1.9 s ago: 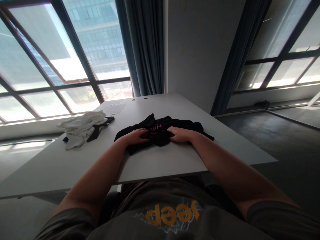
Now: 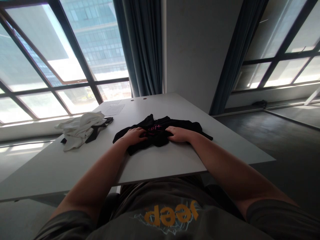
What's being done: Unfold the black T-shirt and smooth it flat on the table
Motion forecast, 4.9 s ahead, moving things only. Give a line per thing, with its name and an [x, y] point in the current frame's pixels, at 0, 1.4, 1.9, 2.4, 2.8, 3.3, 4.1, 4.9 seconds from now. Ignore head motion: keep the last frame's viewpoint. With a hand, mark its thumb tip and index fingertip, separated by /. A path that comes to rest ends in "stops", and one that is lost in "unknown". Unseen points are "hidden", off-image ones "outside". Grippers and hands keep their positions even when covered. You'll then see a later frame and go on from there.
black T-shirt with pink lettering: [156, 131] [157, 130] [155, 128] [154, 124] [155, 122] [153, 122] [152, 124] [153, 126]
right hand: [167, 138]/[163, 133] [166, 134]/[163, 130] [171, 125]/[169, 124] [180, 123]/[182, 120] [181, 121]/[181, 120] [160, 135]/[158, 124] [160, 136]/[158, 133] [162, 129]/[164, 131]

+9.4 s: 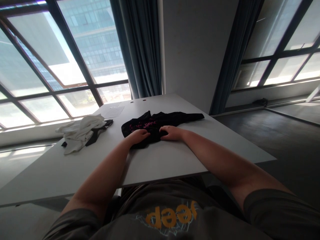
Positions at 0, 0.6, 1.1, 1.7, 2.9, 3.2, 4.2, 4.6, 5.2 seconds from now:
black T-shirt with pink lettering: [153, 127] [153, 127] [153, 127] [152, 126] [153, 127] [152, 127] [152, 126] [152, 127] [154, 133]
left hand: [150, 134]/[146, 138] [150, 134]/[147, 138] [150, 134]/[147, 138] [150, 134]/[147, 138] [150, 134]/[147, 138] [150, 134]/[147, 138] [151, 134]/[147, 138] [145, 128]/[142, 132] [125, 124]/[130, 127]
right hand: [161, 139]/[159, 133] [161, 139]/[159, 133] [161, 139]/[159, 133] [161, 139]/[159, 133] [161, 139]/[159, 133] [161, 139]/[159, 133] [161, 139]/[159, 133] [162, 129]/[160, 128] [176, 115]/[174, 126]

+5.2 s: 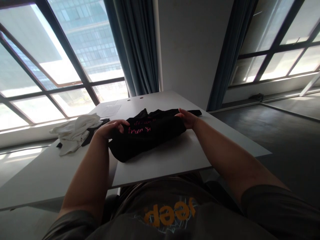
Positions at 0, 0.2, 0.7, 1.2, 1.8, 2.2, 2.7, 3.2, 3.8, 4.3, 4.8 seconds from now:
left hand: [120, 122]/[126, 126] [134, 128]/[133, 128] [130, 131]/[126, 126] [122, 131]/[119, 126] unknown
right hand: [173, 112]/[171, 124] [168, 124]/[169, 132] [170, 128]/[169, 127] stops

